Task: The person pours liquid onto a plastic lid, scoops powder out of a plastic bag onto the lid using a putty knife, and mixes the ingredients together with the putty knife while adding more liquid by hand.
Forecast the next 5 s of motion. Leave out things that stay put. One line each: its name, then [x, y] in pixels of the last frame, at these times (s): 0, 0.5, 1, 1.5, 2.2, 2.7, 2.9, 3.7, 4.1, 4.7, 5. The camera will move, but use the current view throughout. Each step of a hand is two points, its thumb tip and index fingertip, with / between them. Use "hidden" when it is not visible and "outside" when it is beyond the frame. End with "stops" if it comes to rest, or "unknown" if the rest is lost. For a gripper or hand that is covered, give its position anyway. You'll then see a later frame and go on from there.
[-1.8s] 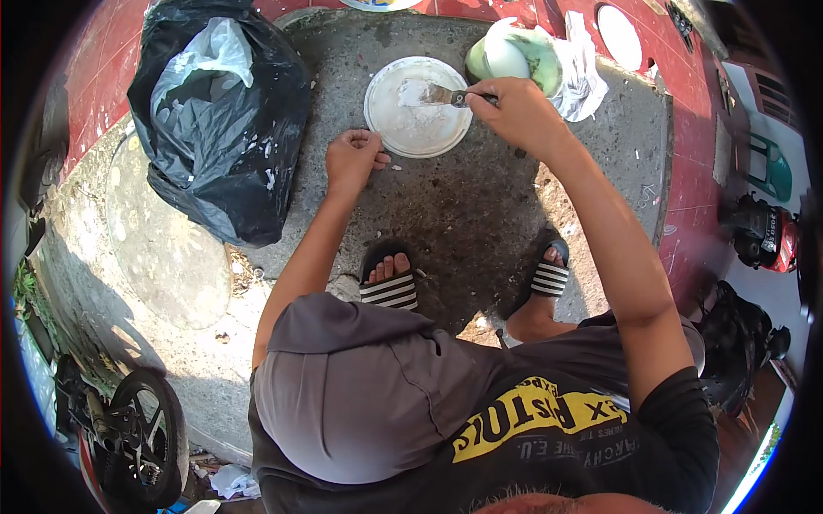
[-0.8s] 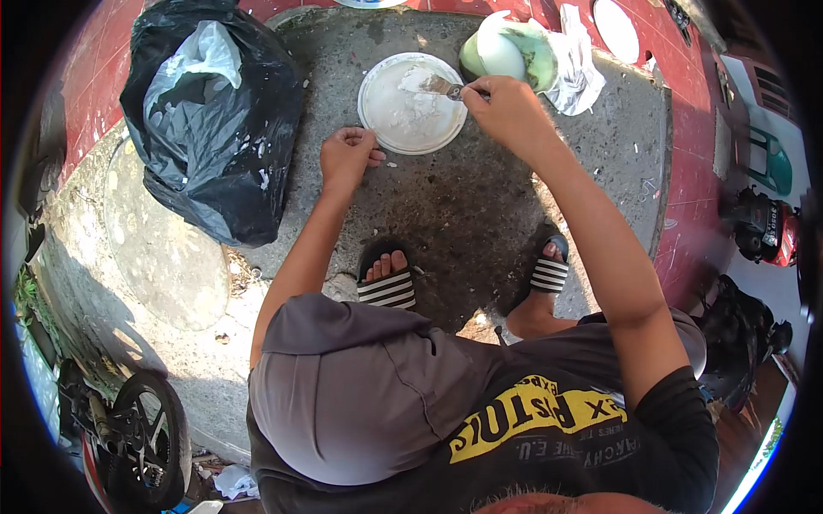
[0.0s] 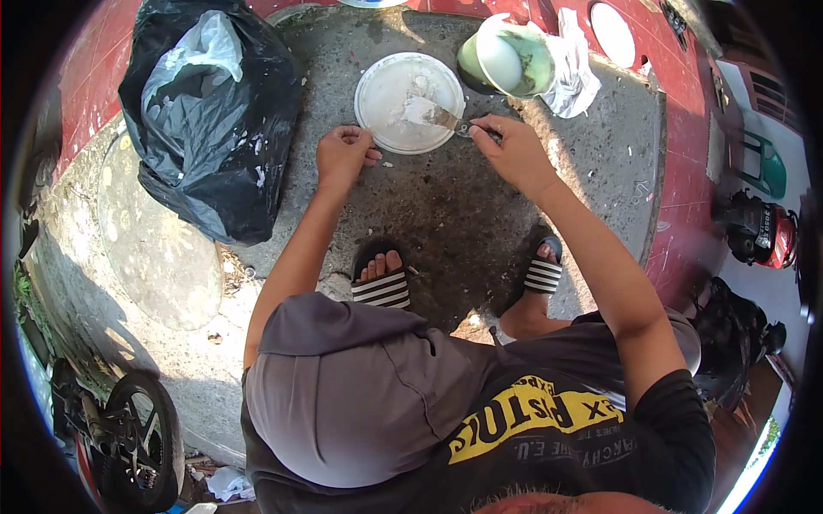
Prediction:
putty knife with black handle: [455, 125] [450, 107] [448, 102] [453, 121] [446, 112] [443, 113] [431, 92] [449, 116] [450, 116] [460, 105] [451, 104]
right hand: [475, 131]/[476, 129] [472, 112]/[471, 109] [464, 105]/[470, 106] [476, 119]/[473, 137] [465, 113]/[470, 119] [457, 112]/[465, 114] [447, 93]/[453, 96] [464, 119]/[469, 110] [467, 117]/[471, 113] [475, 109]/[481, 104] [468, 105]/[472, 104]

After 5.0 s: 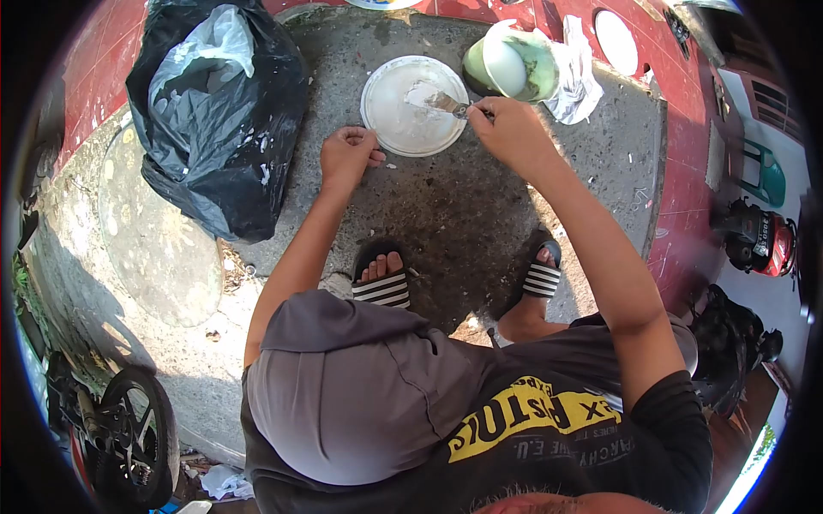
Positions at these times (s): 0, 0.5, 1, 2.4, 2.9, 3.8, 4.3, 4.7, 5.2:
putty knife with black handle: [457, 108] [480, 125] [472, 129] [486, 123] [479, 137] [466, 122] [472, 126] [490, 118] [495, 120]
right hand: [474, 110]/[478, 108] [501, 131]/[500, 124] [492, 138]/[492, 125] [507, 131]/[505, 123] [499, 147]/[496, 136] [483, 129]/[483, 126] [495, 133]/[492, 135] [512, 125]/[513, 114] [517, 127]/[515, 118]

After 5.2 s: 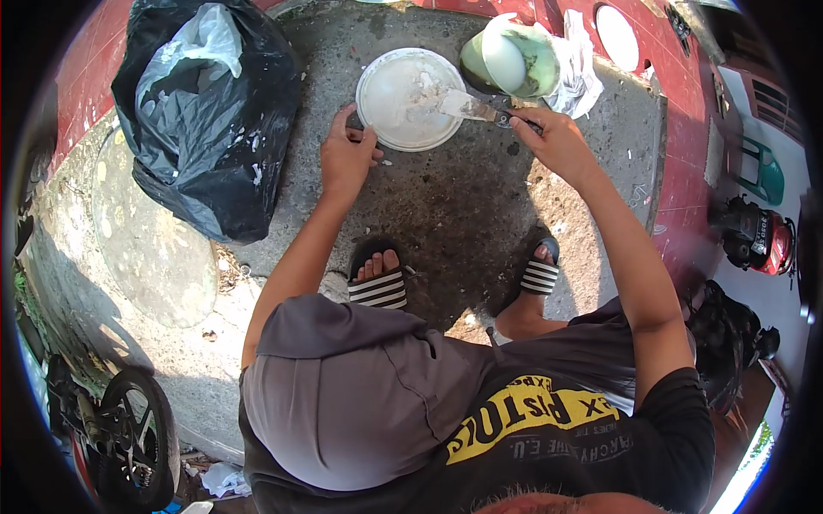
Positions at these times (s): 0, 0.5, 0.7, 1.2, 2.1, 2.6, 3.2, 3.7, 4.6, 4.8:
putty knife with black handle: [494, 116] [485, 116] [481, 113] [465, 104] [453, 121] [479, 114] [486, 110] [473, 105] [449, 108] [440, 120]
right hand: [516, 123]/[515, 114] [504, 124]/[498, 115] [501, 122]/[496, 110] [486, 120]/[481, 101] [485, 154]/[460, 126] [500, 129]/[497, 109] [508, 117]/[501, 111] [492, 113]/[486, 105] [480, 142]/[458, 113] [470, 146]/[445, 120]

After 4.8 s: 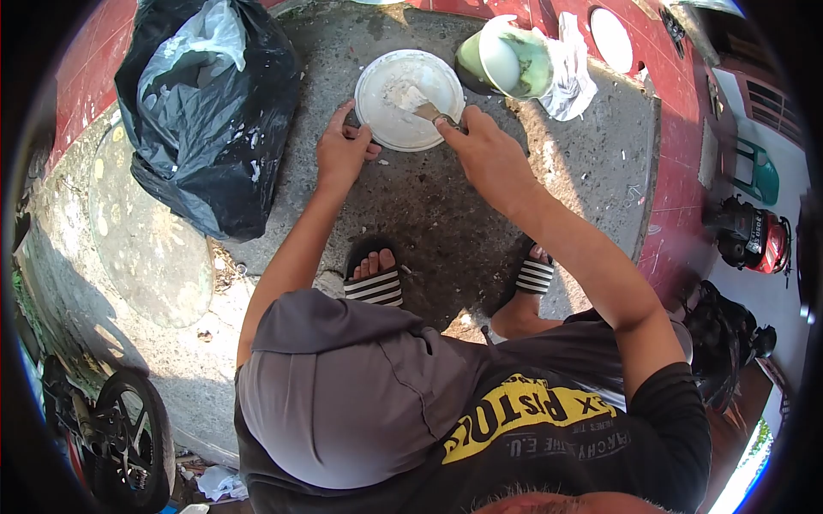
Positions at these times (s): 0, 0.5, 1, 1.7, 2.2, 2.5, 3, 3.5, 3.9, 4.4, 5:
putty knife with black handle: [437, 118] [452, 117] [453, 124] [463, 123] stops
left hand: [368, 128]/[351, 105] [368, 127]/[352, 105] [368, 127]/[353, 104] [367, 127]/[352, 106] [367, 127]/[353, 105] [367, 127]/[352, 106] [366, 127]/[351, 109] [366, 124]/[354, 114] [366, 123]/[355, 115] [364, 122]/[354, 116] [366, 119]/[358, 122]
right hand: [466, 144]/[441, 119] [482, 153]/[460, 123] [474, 154]/[465, 133] [480, 146]/[479, 127] [520, 66]/[508, 68] [499, 51]/[491, 51] [506, 43]/[501, 45] [449, 84]/[434, 86] [436, 80]/[422, 83] [477, 125]/[484, 116] [478, 156]/[488, 140]

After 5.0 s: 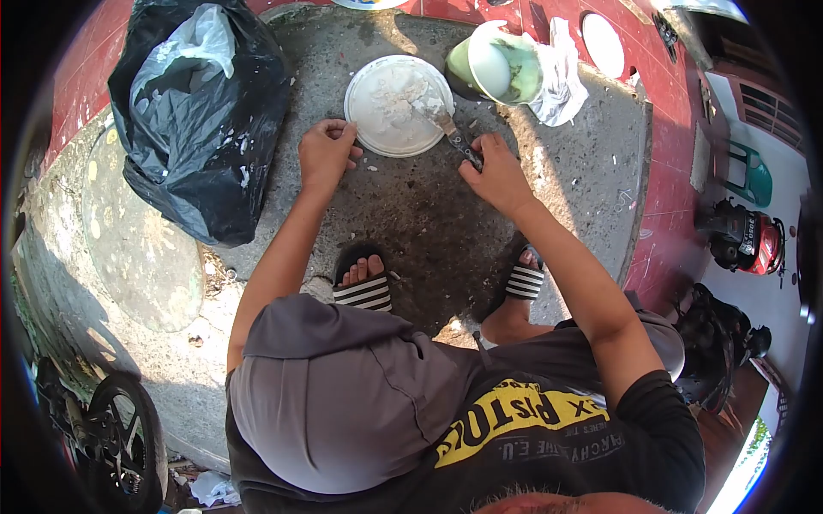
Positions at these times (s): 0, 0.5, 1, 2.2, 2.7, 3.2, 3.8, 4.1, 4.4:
putty knife with black handle: [451, 131] [436, 127] [439, 127] [435, 109] [442, 107] [433, 99] [432, 95] [426, 113] [411, 117]
right hand: [466, 162]/[477, 145] [459, 158]/[445, 125] [459, 153]/[442, 127] [454, 127]/[438, 109] [461, 127]/[448, 106] [470, 113]/[440, 100] [471, 103]/[443, 95] [459, 116]/[438, 113] [449, 115]/[421, 114]

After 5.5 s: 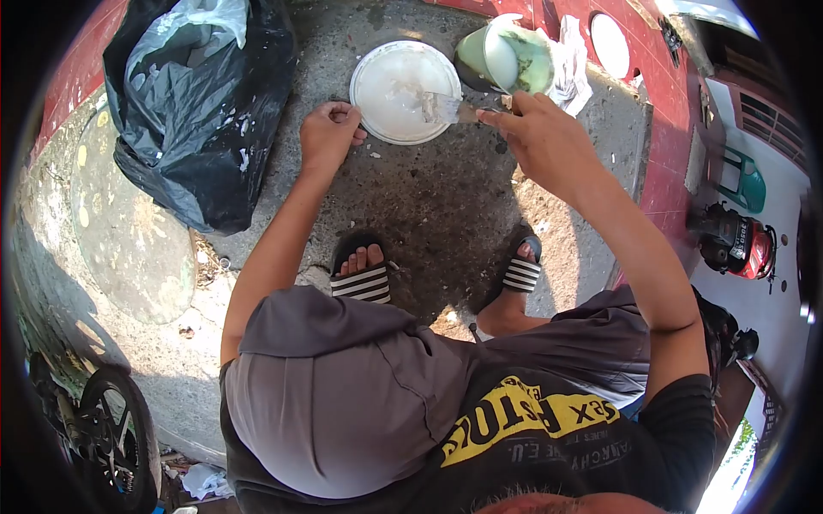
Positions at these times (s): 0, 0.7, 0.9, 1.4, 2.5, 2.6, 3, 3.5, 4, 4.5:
putty knife with black handle: [476, 114] [453, 130] [448, 127] [458, 121] [458, 110] [465, 104] [457, 112] [450, 98] [453, 93] [468, 98]
right hand: [511, 132]/[486, 116] [470, 157]/[465, 131] [460, 153]/[461, 128] [473, 143]/[477, 128] [483, 134]/[473, 110] [489, 123]/[481, 101] [479, 126]/[476, 107] [472, 108]/[475, 96] [474, 106]/[476, 98] [487, 108]/[488, 103]

